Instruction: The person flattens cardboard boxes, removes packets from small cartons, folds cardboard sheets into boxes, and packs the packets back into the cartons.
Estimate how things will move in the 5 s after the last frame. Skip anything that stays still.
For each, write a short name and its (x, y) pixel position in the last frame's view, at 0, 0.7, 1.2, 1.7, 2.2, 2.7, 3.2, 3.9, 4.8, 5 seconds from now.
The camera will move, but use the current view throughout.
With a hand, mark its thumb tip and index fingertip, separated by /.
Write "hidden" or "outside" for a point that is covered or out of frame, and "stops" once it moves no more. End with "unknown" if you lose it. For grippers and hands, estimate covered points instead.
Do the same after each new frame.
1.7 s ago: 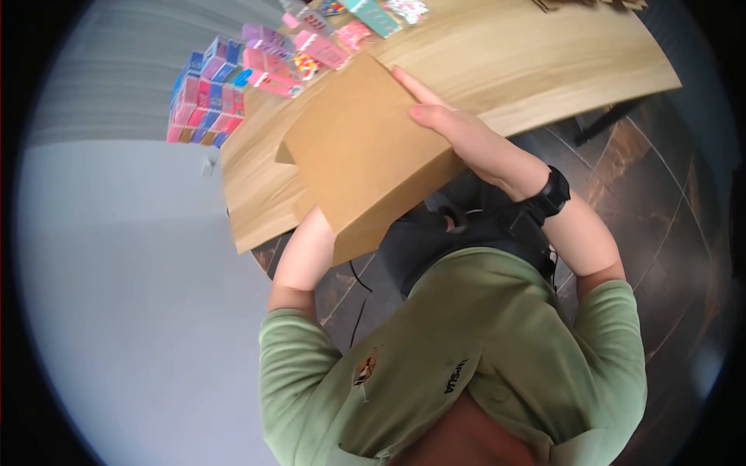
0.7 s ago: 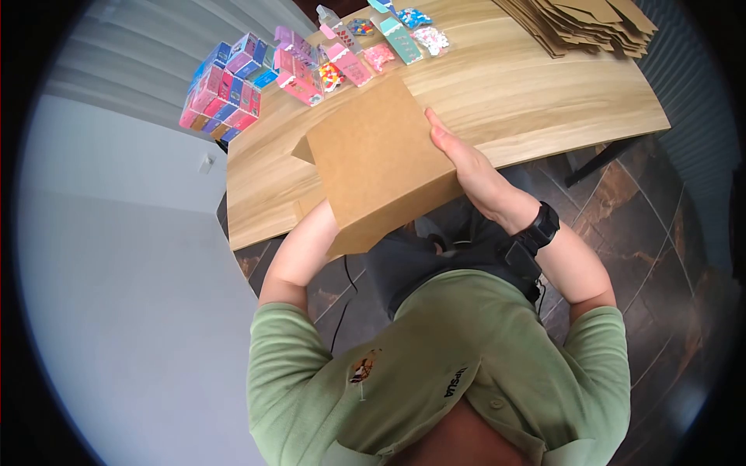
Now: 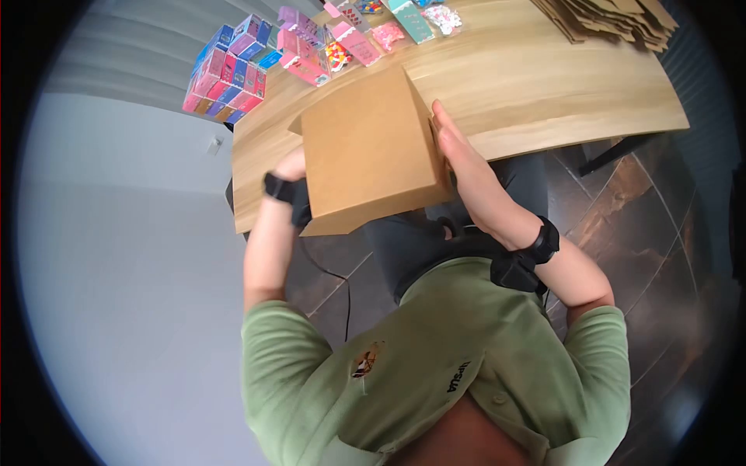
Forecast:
brown cardboard box: (371, 151) (319, 159) (234, 146) (236, 129) (229, 132) (226, 135) (238, 128) stops
brown cardboard box: hidden hidden hidden outside outside outside (581, 130) (452, 164) (439, 137) (437, 126)
left hand: (368, 148)/(372, 144) (333, 181)/(307, 138) (233, 128)/(217, 121) (233, 117)/(219, 107) (236, 117)/(225, 114) (235, 115)/(220, 108) (221, 127)/(213, 109) (389, 177)/(399, 159) (394, 144)/(418, 139) (395, 142)/(420, 138)
right hand: (442, 129)/(436, 108) (405, 211)/(396, 180) (449, 155)/(441, 146) outside outside (673, 74)/(674, 62) (655, 200)/(655, 185) (541, 162)/(535, 162) (526, 188)/(523, 167) (521, 159)/(511, 133)

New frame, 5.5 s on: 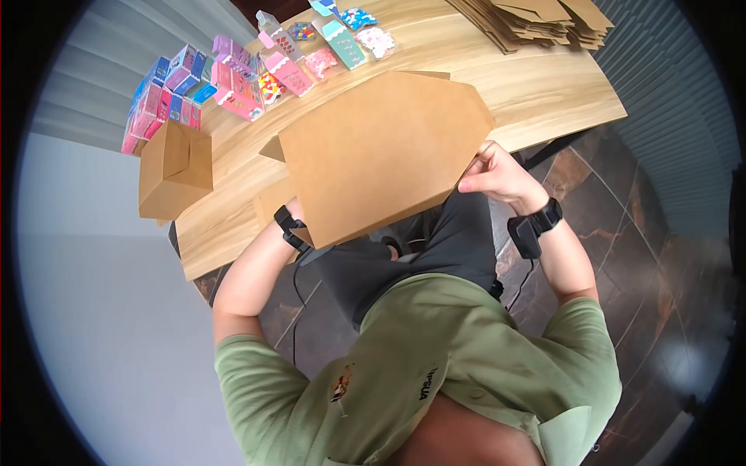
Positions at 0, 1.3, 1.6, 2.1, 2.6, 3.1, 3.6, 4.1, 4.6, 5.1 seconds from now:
brown cardboard box: (373, 157) (366, 163) (353, 171) (358, 172) (363, 172) (359, 177) (360, 178) (349, 185) (352, 184) (355, 176)
left hand: (335, 172)/(361, 165) (339, 161)/(364, 158) (325, 129)/(343, 126) (341, 147)/(361, 140) (351, 134)/(369, 128) (347, 132)/(365, 126) (353, 129)/(371, 123) (334, 137)/(352, 131) (342, 133)/(360, 127) (341, 135)/(359, 129)
right hand: (460, 188)/(447, 164) (427, 162)/(419, 128) (423, 170)/(409, 135) (436, 162)/(398, 148) (444, 139)/(402, 157) (426, 114)/(402, 121) (420, 156)/(402, 152) (405, 169)/(395, 154) (409, 152)/(400, 126) (435, 115)/(409, 107)

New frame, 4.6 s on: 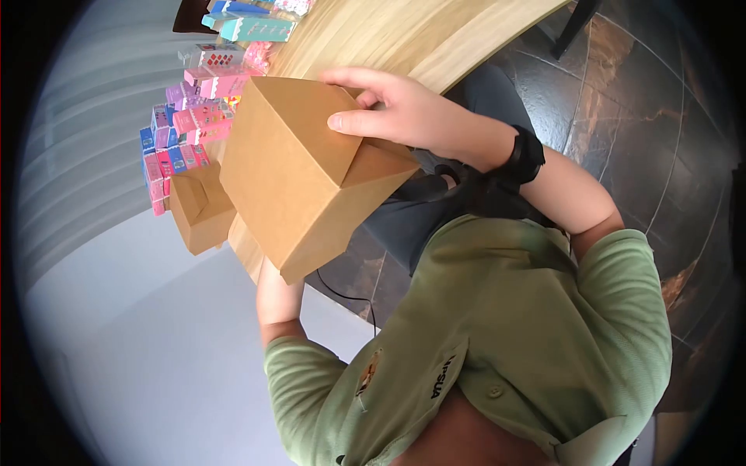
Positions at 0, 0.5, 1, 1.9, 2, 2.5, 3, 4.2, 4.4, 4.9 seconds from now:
brown cardboard box: (305, 175) (306, 165) (305, 163) (307, 147) (308, 148) (302, 149) (298, 150) (301, 178) (295, 180) (295, 183)
left hand: (285, 122)/(304, 102) (283, 125)/(303, 105) (292, 109)/(311, 90) (305, 104)/(324, 86) (306, 106)/(326, 87) (304, 112)/(323, 92) (307, 125)/(325, 104) (289, 133)/(306, 113) (289, 141)/(306, 121) (295, 146)/(311, 126)
right hand: (332, 121)/(327, 86) (347, 56)/(323, 62) outside/(280, 12) (308, 49)/(300, 65) (310, 45)/(300, 62) (300, 47)/(296, 69) (276, 47)/(285, 56) (327, 118)/(313, 109) (303, 143)/(301, 135) (297, 150)/(301, 135)

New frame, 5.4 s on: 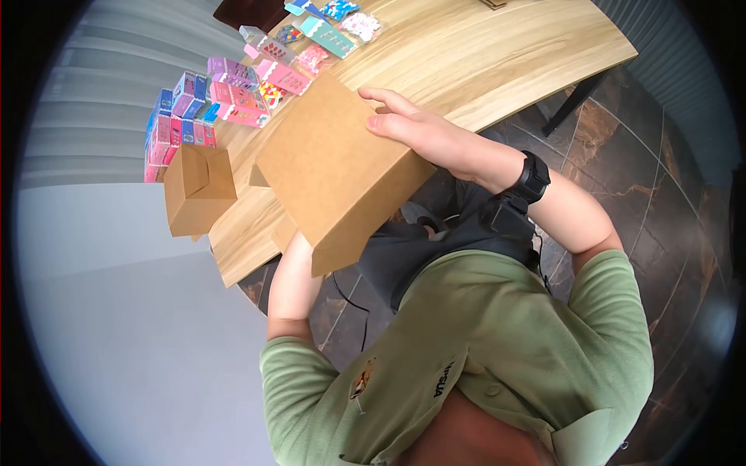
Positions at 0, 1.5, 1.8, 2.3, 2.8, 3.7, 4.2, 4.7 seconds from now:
brown cardboard box: (338, 171) (217, 258) (205, 247) (208, 241) stops
brown cardboard box: hidden hidden hidden outside outside (483, 107) (388, 155) (378, 185)
left hand: (345, 140)/(363, 129) (212, 271)/(192, 253) (199, 224)/(171, 222) (195, 198)/(175, 199) (197, 195)/(180, 196) (189, 171)/(172, 158) (343, 197)/(346, 186) (364, 193)/(366, 180)
right hand: (368, 118)/(359, 105) (385, 119)/(370, 127) (386, 126)/(373, 129) outside outside (590, 127)/(586, 119) (497, 153)/(494, 154) (484, 193)/(464, 189)

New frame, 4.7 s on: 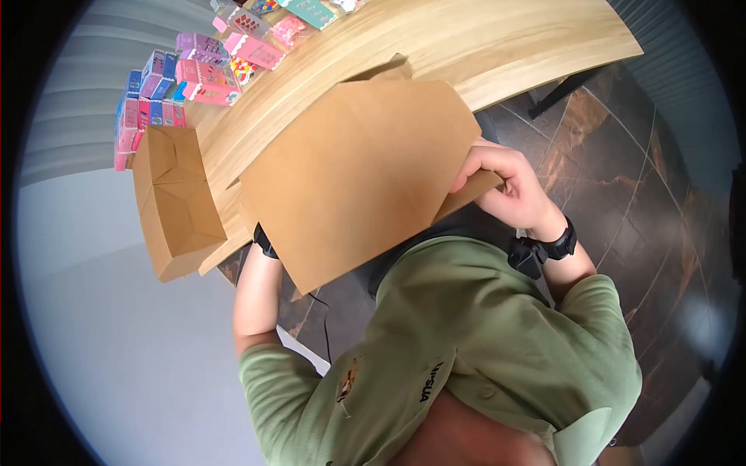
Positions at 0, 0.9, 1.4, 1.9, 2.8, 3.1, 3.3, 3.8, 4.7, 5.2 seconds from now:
brown cardboard box: (356, 181) (324, 144) (323, 151) (322, 144) (311, 152) (290, 150) (283, 155) (284, 155) (281, 162) (278, 160)
left hand: (339, 180)/(342, 165) (347, 159)/(350, 143) (347, 149)/(351, 133) (359, 147)/(363, 130) (346, 143)/(351, 124) (298, 121)/(306, 103) (300, 116)/(308, 99) (300, 109)/(309, 92) (305, 106)/(314, 88) (308, 99)/(317, 81)
right hand: (476, 191)/(454, 186) (449, 138)/(410, 113) (439, 113)/(419, 109) (452, 151)/(420, 127) (383, 114)/(372, 98) (378, 120)/(359, 113) (389, 106)/(351, 105) (355, 90)/(344, 90) (305, 108)/(321, 71) (307, 101)/(323, 70)

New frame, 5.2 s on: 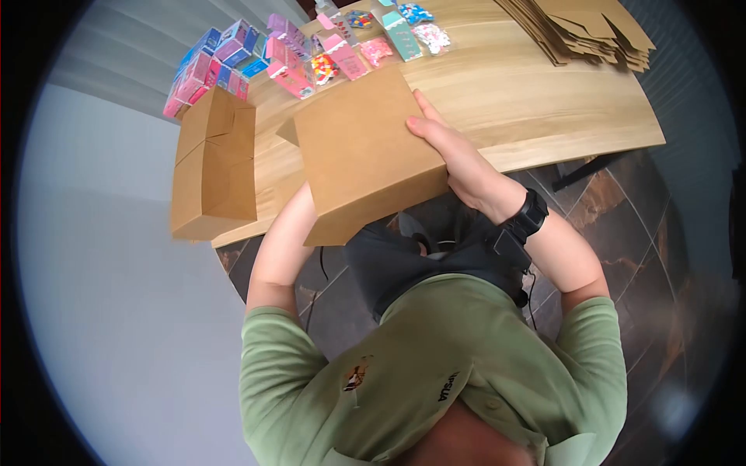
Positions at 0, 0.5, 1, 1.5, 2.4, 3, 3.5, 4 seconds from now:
brown cardboard box: (367, 155) (367, 151) (349, 155) (338, 151) (130, 131) (154, 162) (153, 141) (160, 122)
left hand: (395, 116)/(403, 104) (363, 122)/(373, 111) (315, 178)/(297, 139) (283, 172)/(263, 150) (57, 151)/(64, 135) (106, 170)/(101, 171) (152, 137)/(137, 122) (157, 116)/(144, 99)
right hand: (411, 116)/(415, 97) (410, 120)/(418, 87) (446, 151)/(435, 129) (464, 139)/(451, 128) (472, 115)/(462, 112) stops

